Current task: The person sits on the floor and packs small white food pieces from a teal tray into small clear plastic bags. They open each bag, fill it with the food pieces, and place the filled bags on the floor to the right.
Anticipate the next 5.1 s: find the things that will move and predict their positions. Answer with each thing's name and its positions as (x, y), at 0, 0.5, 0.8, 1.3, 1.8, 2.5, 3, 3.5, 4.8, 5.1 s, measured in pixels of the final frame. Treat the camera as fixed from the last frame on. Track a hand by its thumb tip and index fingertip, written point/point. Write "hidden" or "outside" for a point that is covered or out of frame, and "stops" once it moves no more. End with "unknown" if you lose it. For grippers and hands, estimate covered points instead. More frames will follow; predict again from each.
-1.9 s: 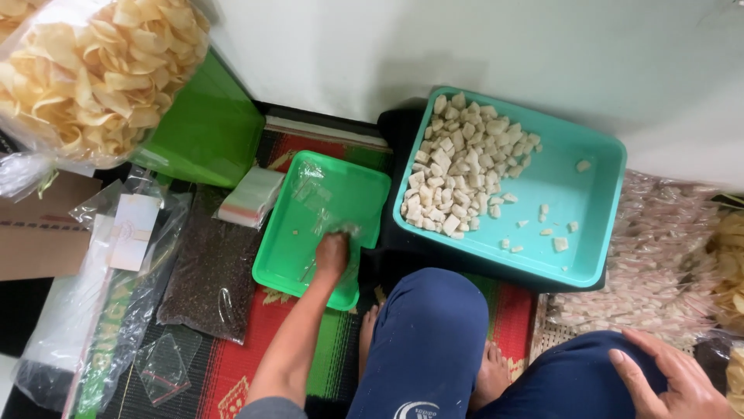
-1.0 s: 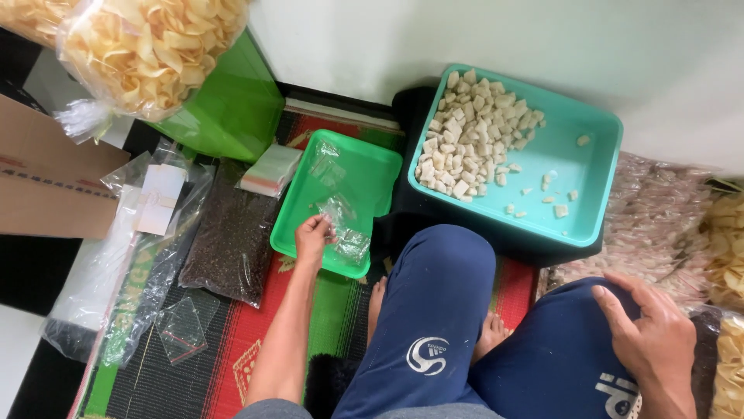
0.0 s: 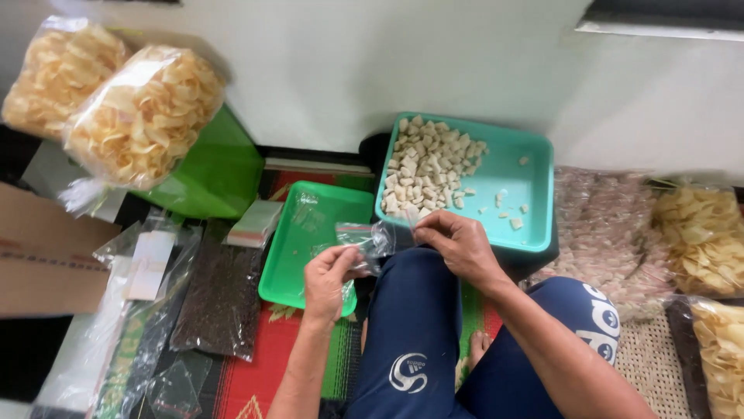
small clear zip bag: (399, 228) (452, 182) (500, 171) (512, 180) (513, 178) (515, 169) (499, 165) (491, 177) (459, 173) (458, 172)
small clear zip bag: (363, 243) (328, 248) stops
left hand: (352, 249)/(356, 247) (372, 219)/(362, 207) (509, 182)/(491, 176) (521, 178)/(515, 184) (525, 171)/(524, 176) (505, 158)/(500, 154) (516, 167)/(505, 169) (482, 171)/(485, 164) (450, 158)/(453, 160) (447, 156)/(448, 160)
right hand: (417, 230)/(415, 223) (475, 183)/(471, 180) (505, 179)/(501, 178) (524, 176)/(520, 177) (527, 171)/(522, 173) (532, 165)/(530, 158) (508, 176)/(515, 163) (506, 180)/(497, 176) (451, 191)/(455, 191) (469, 180)/(470, 166)

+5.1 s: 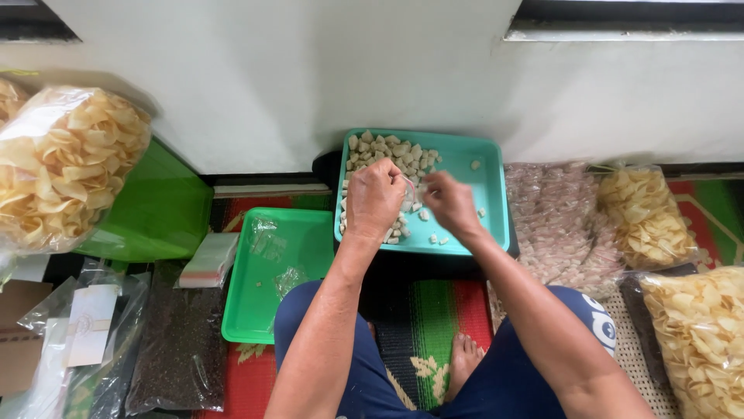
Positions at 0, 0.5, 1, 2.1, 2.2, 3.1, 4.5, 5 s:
small clear zip bag: (409, 193) (419, 201) (424, 202) (408, 190) (409, 189) (423, 198) (439, 214) (429, 202)
small white food piece: hidden hidden hidden (458, 206) (458, 204) (461, 180) hidden hidden
left hand: (396, 179)/(398, 182) (409, 181)/(409, 184) (415, 182)/(420, 186) (397, 176)/(401, 174) (396, 174)/(401, 172) (414, 184)/(414, 189) (429, 192)/(435, 202) (413, 183)/(419, 189)
right hand: (422, 196)/(422, 182) (429, 192)/(433, 182) (438, 207)/(427, 201) (443, 223)/(464, 216) (427, 221)/(451, 212) (452, 193)/(453, 183) (447, 202)/(450, 190) (460, 219)/(461, 208)

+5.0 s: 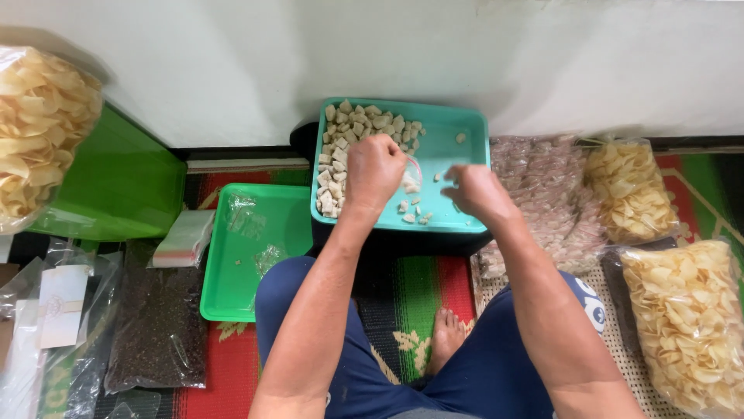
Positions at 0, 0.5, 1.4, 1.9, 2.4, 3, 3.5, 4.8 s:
small clear zip bag: (412, 176) (380, 163) (416, 178) (418, 177) (418, 179) (424, 157) (424, 187) (405, 169)
small white food piece: (409, 218) (415, 199) (431, 152) (424, 163) hidden hidden hidden hidden
left hand: (394, 155)/(401, 162) (360, 141)/(365, 146) (402, 161)/(407, 167) (401, 159)/(410, 171) (403, 161)/(412, 170) (435, 180)/(419, 159) (420, 170)/(422, 172) (387, 153)/(393, 149)
right hand: (445, 194)/(447, 182) (384, 216)/(388, 195) (420, 161)/(426, 145) (424, 171)/(421, 154) (418, 178)/(416, 168) (440, 158)/(437, 154) (428, 176)/(426, 172) (389, 212)/(391, 205)

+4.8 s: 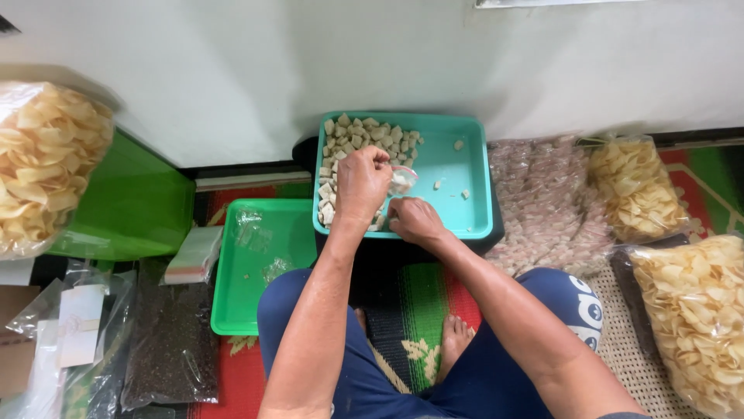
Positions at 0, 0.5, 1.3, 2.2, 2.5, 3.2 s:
small clear zip bag: (401, 180) (410, 181) (408, 191) (428, 165) (434, 155) (432, 154)
small white food piece: (392, 220) (438, 151) hidden hidden hidden hidden
left hand: (383, 166)/(388, 161) (392, 170)/(396, 169) (401, 174)/(407, 175) (442, 187)/(432, 179) (445, 179)/(437, 168) (437, 172)/(432, 161)
right hand: (390, 223)/(391, 216) (442, 156)/(443, 145) (413, 187)/(414, 178) (440, 159)/(437, 155) (444, 149)/(448, 148) (453, 149)/(460, 135)

